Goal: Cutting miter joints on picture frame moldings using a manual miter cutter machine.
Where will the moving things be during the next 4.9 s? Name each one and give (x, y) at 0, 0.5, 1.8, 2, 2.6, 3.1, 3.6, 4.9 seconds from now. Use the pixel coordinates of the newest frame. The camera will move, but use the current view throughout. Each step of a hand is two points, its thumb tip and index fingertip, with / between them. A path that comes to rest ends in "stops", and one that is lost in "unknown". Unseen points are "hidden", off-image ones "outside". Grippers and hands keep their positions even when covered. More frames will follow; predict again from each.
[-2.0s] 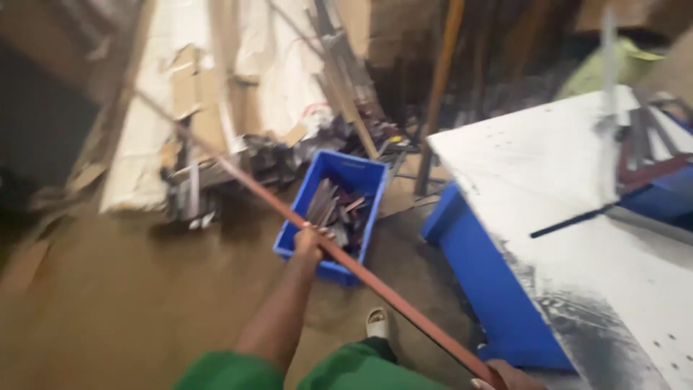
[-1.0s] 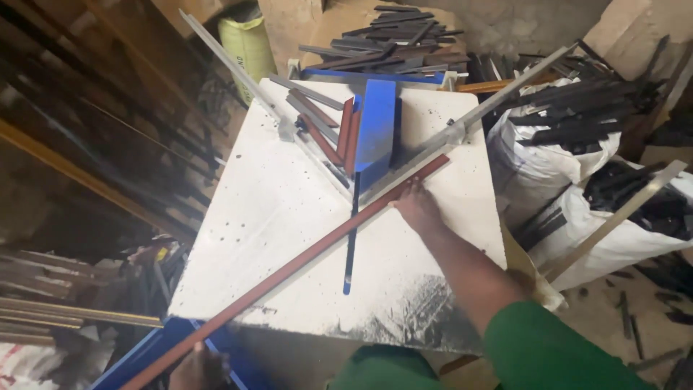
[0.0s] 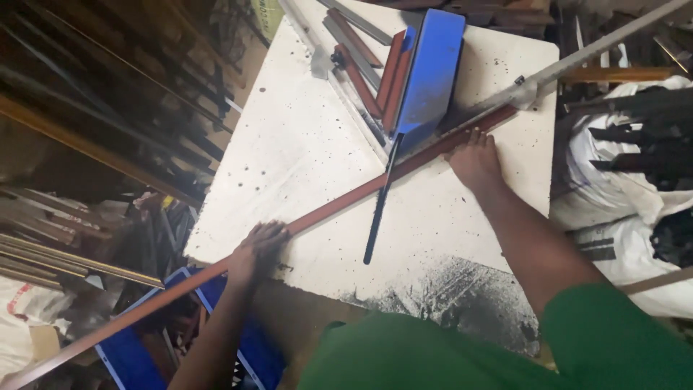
long red-brown molding strip: (265, 244) (212, 294) (291, 260) (282, 250) (237, 296) (341, 260) (329, 249) (311, 287)
short red-brown molding piece: hidden (455, 185) (507, 299) stops
short red-brown molding piece: hidden hidden hidden hidden (469, 250) (493, 277) stops
left hand: (268, 243)/(286, 228) (264, 267)/(287, 248) (289, 279)/(301, 251) (296, 258)/(308, 237) (303, 282)/(316, 256) (351, 274)/(368, 260) (295, 291)/(307, 256) (380, 264)/(388, 253)
right hand: (445, 157)/(464, 144) (437, 195)/(455, 165) (432, 197)/(451, 185) (434, 180)/(457, 166) (423, 275)/(429, 234) (429, 220)/(447, 190) (438, 198)/(464, 168) (404, 255)/(418, 221)

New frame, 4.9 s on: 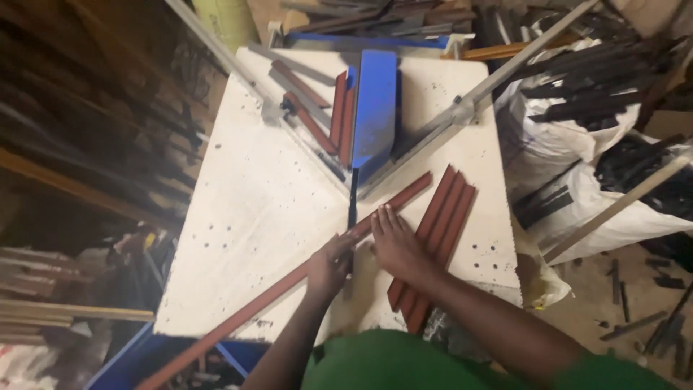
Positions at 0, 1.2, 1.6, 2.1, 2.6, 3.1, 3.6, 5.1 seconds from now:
long red-brown molding strip: (287, 284) (257, 260) (213, 309) (305, 258) (276, 257) (267, 259) (242, 301) (205, 291)
short red-brown molding piece: hidden hidden hidden hidden hidden hidden (417, 231) (444, 233)
left hand: (347, 252)/(353, 240) (251, 257)/(278, 247) (285, 274)/(293, 259) (310, 263)/(316, 251) (267, 280)/(275, 254) (264, 265)/(281, 249) (298, 269)/(305, 255) (270, 245)/(284, 239)
right hand: (369, 242)/(377, 209) (387, 176)/(414, 147) (398, 239)/(410, 214) (394, 203)/(406, 173) (386, 185)/(414, 152) (391, 176)/(418, 149) (379, 254)/(393, 223) (393, 180)/(423, 147)

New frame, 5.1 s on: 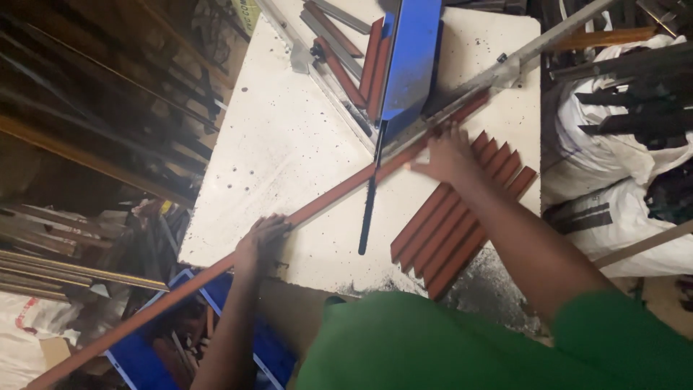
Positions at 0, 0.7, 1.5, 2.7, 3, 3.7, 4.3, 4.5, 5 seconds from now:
long red-brown molding strip: (206, 276) (303, 247) (355, 181) (350, 240) (407, 174) (427, 148) (331, 276) stops
short red-brown molding piece: (433, 135) (442, 215) stops
short red-brown molding piece: hidden hidden hidden hidden hidden hidden (429, 170) (419, 191) (394, 191)
left hand: (272, 230)/(287, 224) (334, 234)/(336, 220) (280, 238)/(294, 225) (347, 229)/(345, 214) (310, 237)/(314, 227) (256, 245)/(254, 227) (257, 237)/(256, 229) (263, 237)/(261, 228) (328, 271)/(340, 256)
right hand: (405, 166)/(440, 130) (389, 206)/(410, 173) (407, 154)/(440, 128) (356, 273)/(364, 234) (404, 196)/(420, 164) (410, 167)/(439, 142) (402, 199)/(424, 161) (415, 208)/(422, 173) (443, 200)/(445, 193)

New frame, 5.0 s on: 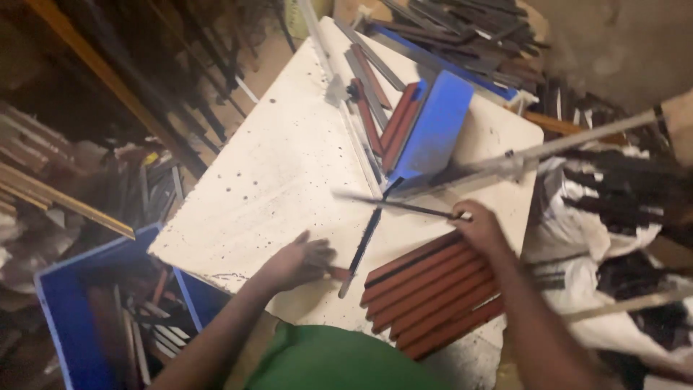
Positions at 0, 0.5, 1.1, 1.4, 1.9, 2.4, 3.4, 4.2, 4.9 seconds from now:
short red-brown molding piece: (419, 258) (419, 258) (419, 258) (419, 258) (427, 232) (442, 211) (530, 230) (499, 245) (441, 249)
short red-brown molding piece: (401, 206) (358, 196) (365, 166) (363, 149) (361, 147) (364, 165) (367, 149) (369, 145) (291, 196)
left hand: (328, 261)/(342, 250) (357, 201)/(357, 179) (363, 182)/(357, 144) (365, 162)/(361, 132) (364, 170)/(357, 132) (362, 183)/(359, 148) (371, 162)/(368, 132) (369, 168)/(368, 134) (321, 217)/(314, 191)
right hand: (444, 224)/(447, 218) (437, 282)/(438, 269) (476, 301)/(478, 288) (480, 293)/(482, 281) (473, 227)/(469, 209) (482, 266)/(479, 255) (549, 328)/(553, 308) (581, 314)/(576, 289) (490, 303)/(498, 277)

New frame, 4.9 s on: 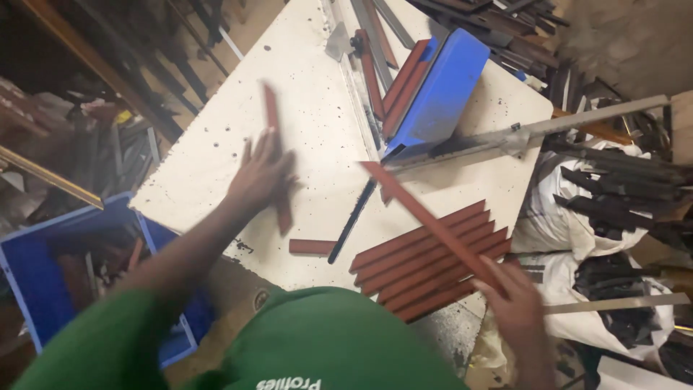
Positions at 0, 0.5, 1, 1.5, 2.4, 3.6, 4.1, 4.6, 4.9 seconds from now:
short red-brown molding piece: (422, 247) (422, 247) (422, 247) (422, 247) (422, 247) (422, 247) (385, 202) (343, 146) (348, 116)
short red-brown molding piece: (417, 236) (417, 236) (417, 236) (417, 236) (334, 156) (345, 95) (230, 157) (235, 154) (235, 154)
short red-brown molding piece: (435, 229) (349, 130) (356, 107) (356, 93) (218, 159) stops
short red-brown molding piece: (277, 158) (202, 164) stops
left hand: (308, 183)/(302, 154) (352, 145)/(345, 118) (357, 129)/(360, 95) (362, 128)/(362, 81) (339, 183)/(331, 150) (351, 131)/(349, 82) (262, 189)/(260, 163) (343, 158)/(346, 132) (342, 132)/(349, 104)
right hand: (476, 284)/(488, 258) (413, 254)/(419, 233) (472, 266)/(480, 248) (471, 244)/(475, 230) (380, 205)/(382, 191) (462, 215)/(462, 199) (432, 229)/(435, 216) (442, 250)/(444, 238) (463, 269)/(467, 260)

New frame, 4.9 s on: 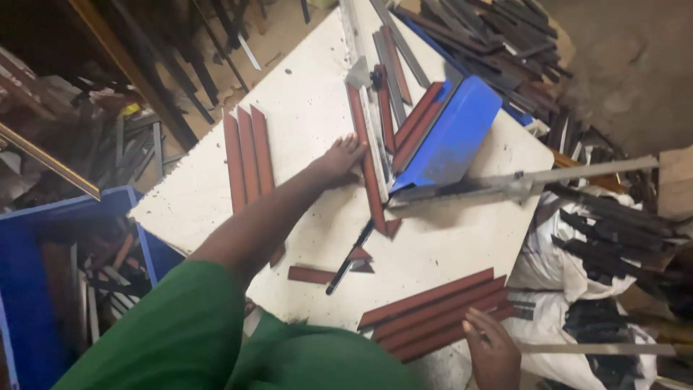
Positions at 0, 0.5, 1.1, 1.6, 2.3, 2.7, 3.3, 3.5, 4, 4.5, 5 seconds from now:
short red-brown molding piece: (442, 324) (442, 324) (442, 324) (442, 324) (442, 324) (442, 324) (442, 324) (442, 324) (442, 324) (442, 324) (442, 310)
short red-brown molding piece: (437, 310) (437, 310) (437, 310) (437, 310) (437, 310) (437, 310) (424, 241) (358, 195) (372, 171) (379, 151) (351, 142)
short red-brown molding piece: (427, 298) (427, 298) (425, 288) (361, 196) (381, 148) (375, 134) (284, 163) (292, 164) stops
short red-brown molding piece: (367, 158) (370, 137) (294, 165) (277, 167) stops
left hand: (359, 172)/(369, 145) (373, 169)/(373, 124) (317, 203)/(317, 168) (362, 217)/(361, 186) (376, 178)/(379, 132) (371, 170)/(375, 125) (310, 202)/(302, 173) (352, 217)/(349, 196) (363, 174)/(375, 155) (377, 173)/(379, 133) (367, 184)/(365, 139)
right hand: (470, 324)/(475, 315) (484, 312)/(487, 302) (474, 282)/(470, 265) (407, 274)/(418, 258) (473, 317)/(479, 308) (481, 296)/(478, 282) (462, 279)/(460, 260) (413, 254)/(418, 234) (502, 321)/(525, 309) (504, 319)/(514, 304) (490, 303)/(485, 283)

